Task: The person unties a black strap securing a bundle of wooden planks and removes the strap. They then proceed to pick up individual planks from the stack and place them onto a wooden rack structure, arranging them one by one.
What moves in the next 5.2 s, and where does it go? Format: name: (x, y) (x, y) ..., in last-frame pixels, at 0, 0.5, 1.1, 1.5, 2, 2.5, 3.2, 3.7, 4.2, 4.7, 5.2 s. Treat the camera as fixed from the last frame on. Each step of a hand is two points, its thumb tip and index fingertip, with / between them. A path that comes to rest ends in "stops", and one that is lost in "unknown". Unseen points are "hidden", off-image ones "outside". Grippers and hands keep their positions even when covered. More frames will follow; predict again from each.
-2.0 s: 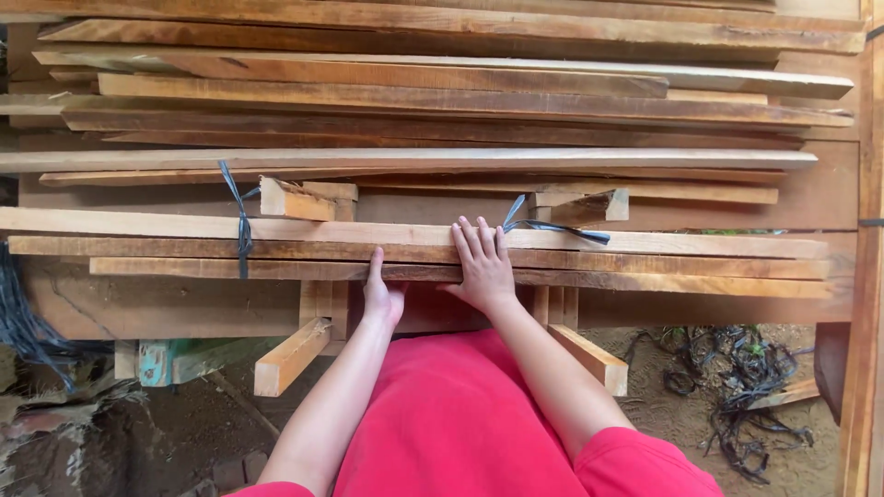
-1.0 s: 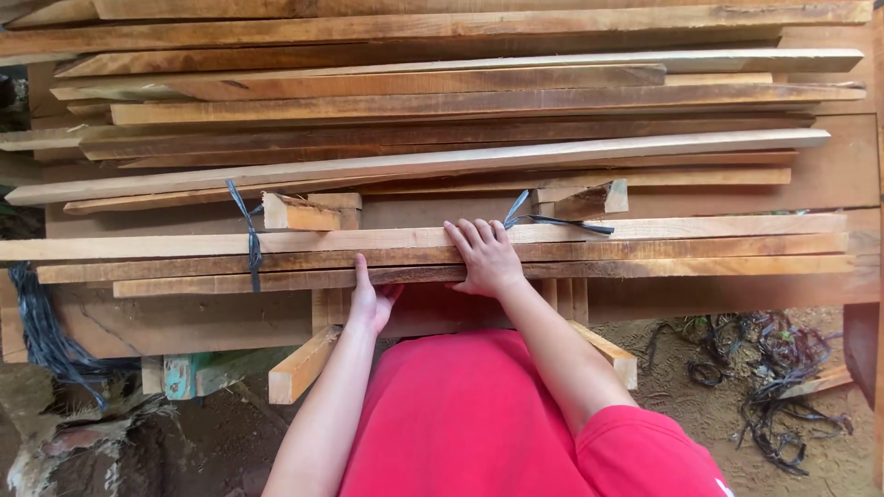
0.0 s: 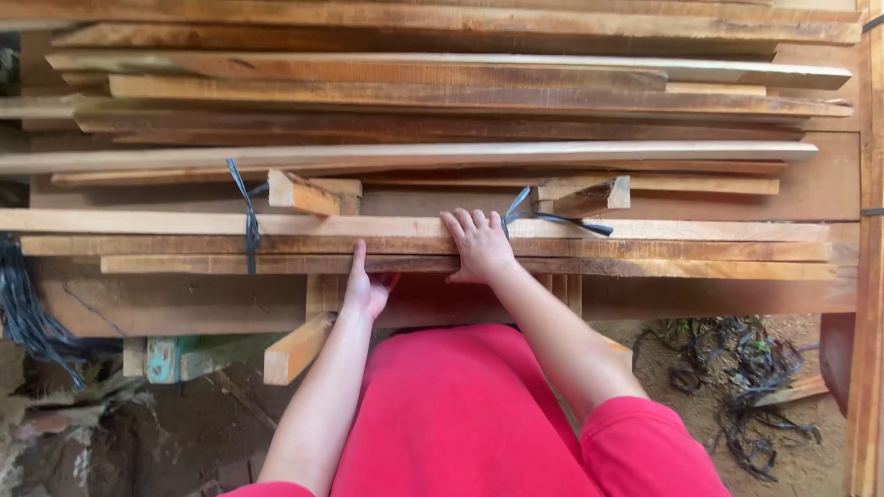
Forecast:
bundle of wooden planks tied with black straps: (403, 244) (403, 239) (401, 244) (396, 262) (472, 255) (727, 233) (858, 238) (839, 182) (816, 171) (801, 159) (800, 159)
left hand: (357, 234)/(377, 249) (357, 229)/(375, 245) (340, 244)/(362, 246) (322, 256)/(351, 252) (387, 229)/(411, 226) (750, 169)/(687, 196) outside/(829, 192) outside/(819, 128) (878, 95)/(794, 129) (876, 87)/(787, 120) outside/(799, 123)
right hand: (453, 283)/(447, 212) (481, 236)/(509, 219) (479, 240)/(502, 235) (503, 262)/(528, 244) (646, 301)/(664, 276) (874, 336)/(845, 359) outside/(863, 372) outside/(852, 300) (851, 275)/(816, 285) (814, 265)/(778, 274) (799, 260)/(764, 271)

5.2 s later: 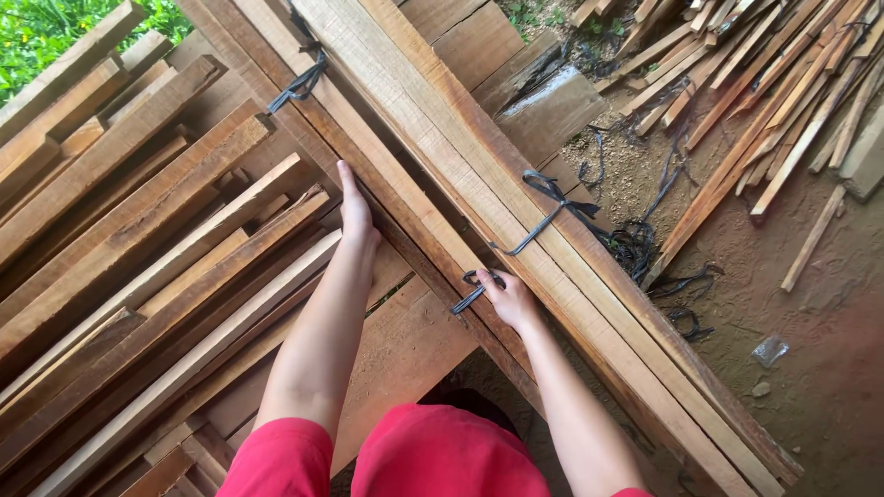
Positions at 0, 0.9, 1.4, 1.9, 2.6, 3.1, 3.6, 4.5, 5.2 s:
bundle of wooden planks tied with black straps: (391, 210) (396, 195) (384, 197) (391, 195) (391, 189) stops
left hand: (344, 152)/(363, 182) (380, 178)/(369, 183) (345, 181)/(352, 182) (355, 177)/(356, 180) (381, 179)/(334, 161) (419, 243)/(395, 210) (280, 367)/(276, 361) outside outside
right hand: (481, 271)/(488, 275) (545, 383)/(507, 392) (579, 394)/(519, 390) (574, 406)/(514, 400) (521, 400)/(506, 401) (516, 379)/(550, 353) (538, 354)/(569, 324) outside outside

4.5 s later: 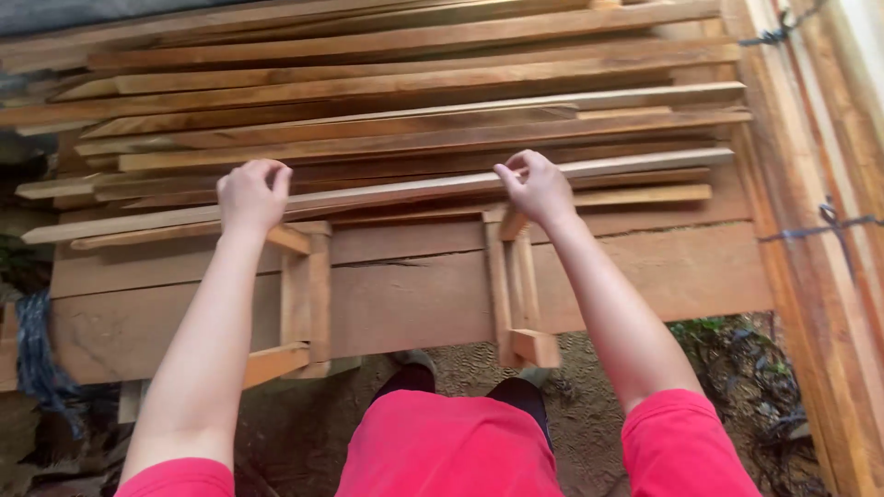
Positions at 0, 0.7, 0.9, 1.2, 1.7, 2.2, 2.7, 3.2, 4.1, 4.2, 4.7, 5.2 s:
long orange-brown wooden plank: (380, 86) (380, 86) (380, 86) (380, 86) (380, 86) (380, 86) (380, 86) (380, 86) (382, 156) (381, 178) (399, 244) (415, 261)
left hand: (286, 170)/(283, 172) (282, 179)/(278, 189) (279, 179)/(277, 189) (282, 188)/(280, 197) (278, 179)/(276, 190) (310, 192)/(302, 194) (345, 154)/(320, 128) (344, 118)/(322, 88) (300, 159)/(291, 145) (303, 187)/(298, 174) (344, 265)/(335, 237) (372, 279)/(371, 257)
right hand: (499, 172)/(509, 170) (496, 174)/(510, 182) (495, 175)/(509, 182) (496, 172)/(508, 179) (493, 173)/(506, 179) (472, 172)/(494, 160) (428, 145)/(441, 117) (428, 107)/(445, 72) (416, 126)/(451, 123) (422, 153)/(466, 160) (451, 250)/(458, 219) (463, 276)/(467, 256)

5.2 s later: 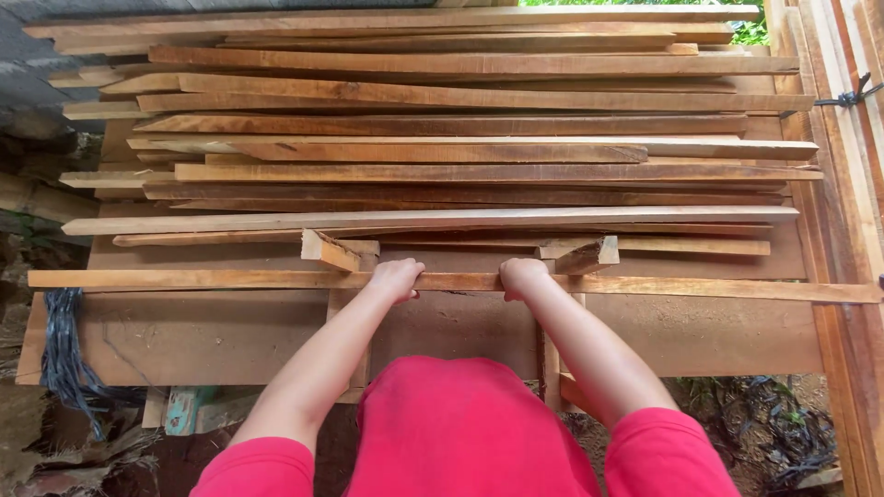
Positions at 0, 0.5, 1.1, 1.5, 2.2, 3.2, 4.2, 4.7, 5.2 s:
long orange-brown wooden plank: (453, 282) (442, 287) (443, 292) (440, 313) (440, 373) (443, 362) (443, 374) (436, 371) (444, 366)
left hand: (415, 299)/(415, 276) (433, 287)/(418, 277) (425, 304)/(418, 285) (419, 322)/(406, 315) (417, 379)/(409, 358) (416, 370)/(414, 349) (418, 382)/(409, 358) (418, 378)/(412, 357) (431, 347)/(413, 346)
right hand: (509, 305)/(513, 285) (473, 284)/(488, 280) (474, 304)/(491, 288) (470, 326)/(487, 306) (474, 384)/(486, 361) (474, 373)/(478, 348) (475, 387)/(481, 362) (474, 380)/(481, 359) (469, 330)/(476, 321)

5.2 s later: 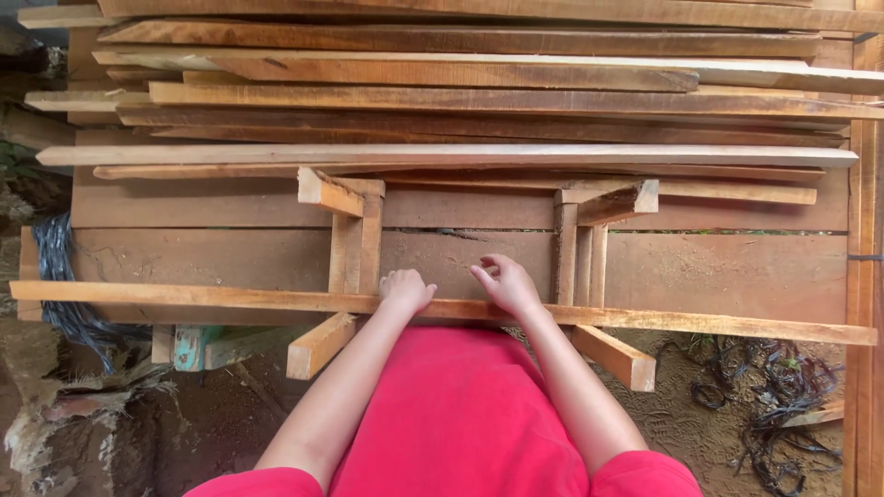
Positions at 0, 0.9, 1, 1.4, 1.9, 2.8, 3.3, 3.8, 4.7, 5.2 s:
shorter tapered brown wooden plank: (518, 7) (518, 7) (518, 7) (504, 22) (502, 64) (481, 229) (492, 228) (488, 230) (483, 271) (481, 271)
left hand: (433, 288)/(414, 287) (421, 63)/(405, 33) (427, 52)/(411, 17) (423, 58)/(416, 40) (428, 95)/(409, 79) (433, 231)/(426, 217) (436, 234)/(430, 224) (444, 233)/(437, 223) (440, 261)/(420, 264) (439, 261)/(422, 259)
right hand: (474, 271)/(482, 262) (514, 61)/(537, 30) (520, 53)/(547, 17) (537, 62)/(556, 38) (541, 96)/(551, 81) (517, 237)/(522, 220) (502, 237)/(504, 225) (497, 231)/(505, 224) (487, 251)/(501, 258) (479, 270)/(497, 262)

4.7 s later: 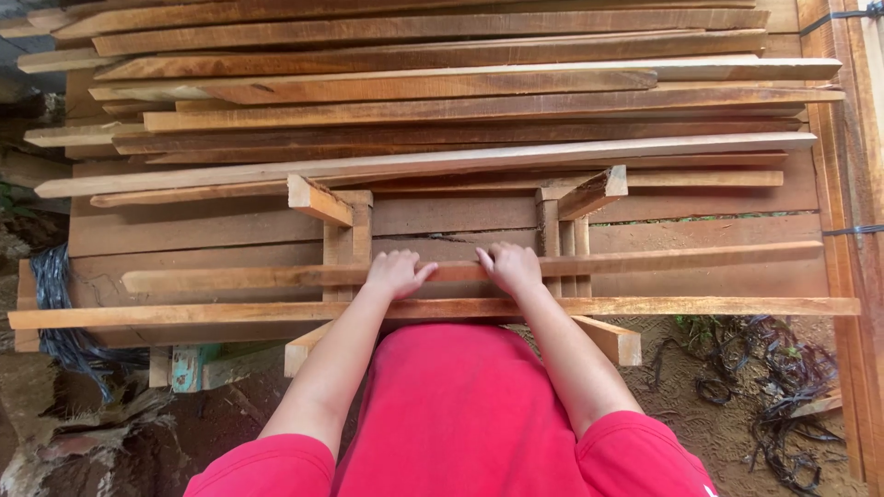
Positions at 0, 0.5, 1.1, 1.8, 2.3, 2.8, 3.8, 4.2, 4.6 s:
shorter tapered brown wooden plank: (472, 271) (472, 269) (471, 269) (472, 290) (469, 272) (477, 290) stops
left hand: (432, 265)/(413, 271) (431, 267)/(416, 267) (434, 275)/(425, 258) (431, 300)/(423, 281) (431, 284)/(425, 270) (434, 291)/(428, 280) (439, 313)/(423, 281) stops
right hand: (477, 254)/(492, 260) (470, 272)/(488, 264) (469, 276)/(482, 258) (472, 300)/(482, 280) (474, 283)/(484, 268) (471, 299)/(479, 280) (469, 297)/(477, 282) (465, 298)/(475, 284) (463, 309)/(468, 277)

